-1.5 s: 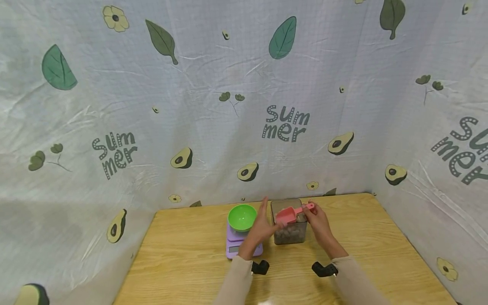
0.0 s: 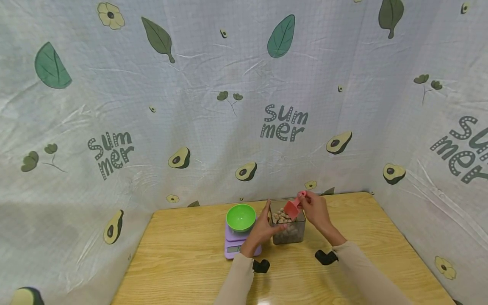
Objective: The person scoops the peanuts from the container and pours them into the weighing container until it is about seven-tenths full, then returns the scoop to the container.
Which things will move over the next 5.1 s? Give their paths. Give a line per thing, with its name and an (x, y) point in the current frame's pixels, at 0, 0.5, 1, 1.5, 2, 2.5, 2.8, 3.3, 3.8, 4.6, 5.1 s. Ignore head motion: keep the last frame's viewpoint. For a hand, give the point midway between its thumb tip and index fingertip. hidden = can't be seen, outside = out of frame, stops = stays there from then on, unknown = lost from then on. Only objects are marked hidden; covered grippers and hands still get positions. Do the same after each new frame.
right hand: (295, 196) (290, 198) (295, 200) (293, 202) (296, 202) (292, 200) (288, 201) (290, 204) (291, 203) (305, 200) (307, 195)

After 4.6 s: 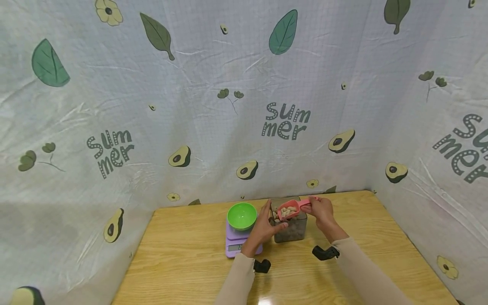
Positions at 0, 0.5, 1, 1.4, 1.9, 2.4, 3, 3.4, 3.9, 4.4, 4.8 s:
pink plastic scoop: (293, 208) (294, 202) (284, 196) (270, 198) (259, 201) (253, 202) (256, 197) (260, 195) (277, 194) (293, 195) (297, 198)
right hand: (306, 198) (308, 193) (298, 187) (283, 189) (270, 191) (257, 192) (256, 190) (266, 187) (288, 185) (306, 188) (308, 189)

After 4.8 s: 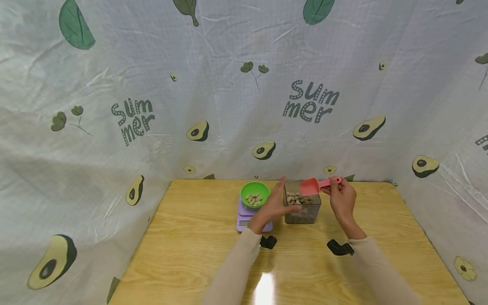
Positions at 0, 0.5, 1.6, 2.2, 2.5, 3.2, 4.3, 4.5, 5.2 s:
pink plastic scoop: (314, 186) (314, 188) (307, 190) (306, 191) (302, 191) (302, 192) (307, 195) (308, 193) (309, 187)
right hand: (327, 177) (319, 182) (307, 184) (306, 183) (303, 183) (305, 183) (315, 184) (320, 184) (324, 181)

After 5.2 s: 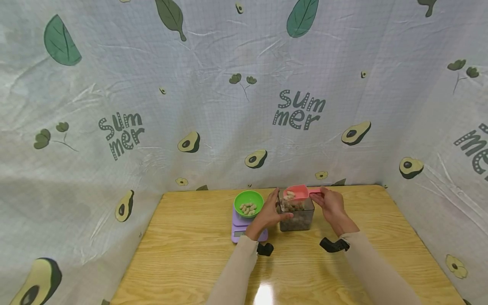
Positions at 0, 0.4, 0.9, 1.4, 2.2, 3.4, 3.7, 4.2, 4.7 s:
pink plastic scoop: (301, 192) (290, 180) (276, 181) (263, 188) (261, 190) (303, 195) (299, 196) (298, 201) (296, 201)
left hand: (282, 200) (278, 197) (249, 194) (240, 202) (239, 204) (282, 201) stops
right hand: (316, 186) (304, 174) (291, 175) (277, 181) (266, 181) (303, 189) stops

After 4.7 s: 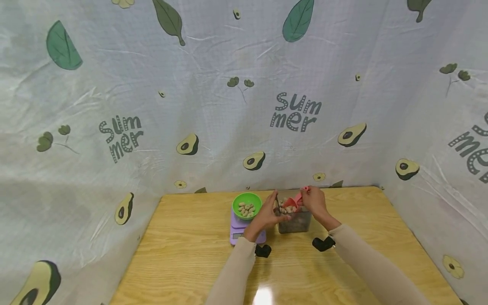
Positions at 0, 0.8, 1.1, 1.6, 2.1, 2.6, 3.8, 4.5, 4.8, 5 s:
pink plastic scoop: (294, 202) (295, 200) (294, 201) (299, 198) (302, 197) (300, 190) (266, 190) (258, 193) (256, 189) (265, 188)
left hand: (280, 202) (280, 202) (279, 202) (280, 203) (280, 202) (273, 194) (239, 203) stops
right hand: (298, 191) (305, 189) (301, 190) (313, 190) (317, 191) (314, 184) (281, 181) (262, 182) (257, 183) (274, 178)

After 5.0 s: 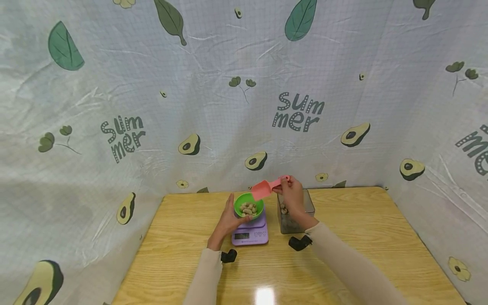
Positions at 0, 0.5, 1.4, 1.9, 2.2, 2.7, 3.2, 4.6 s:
pink plastic scoop: (267, 188) (293, 189) (295, 199) (297, 202) (298, 201) (299, 201) (303, 199) (278, 187)
left hand: (239, 204) (251, 195) (281, 202) (281, 203) (282, 203) (282, 203) (282, 203) (242, 193)
right hand: (276, 179) (303, 180) (295, 191) (297, 191) (301, 191) (309, 190) (317, 190) (291, 179)

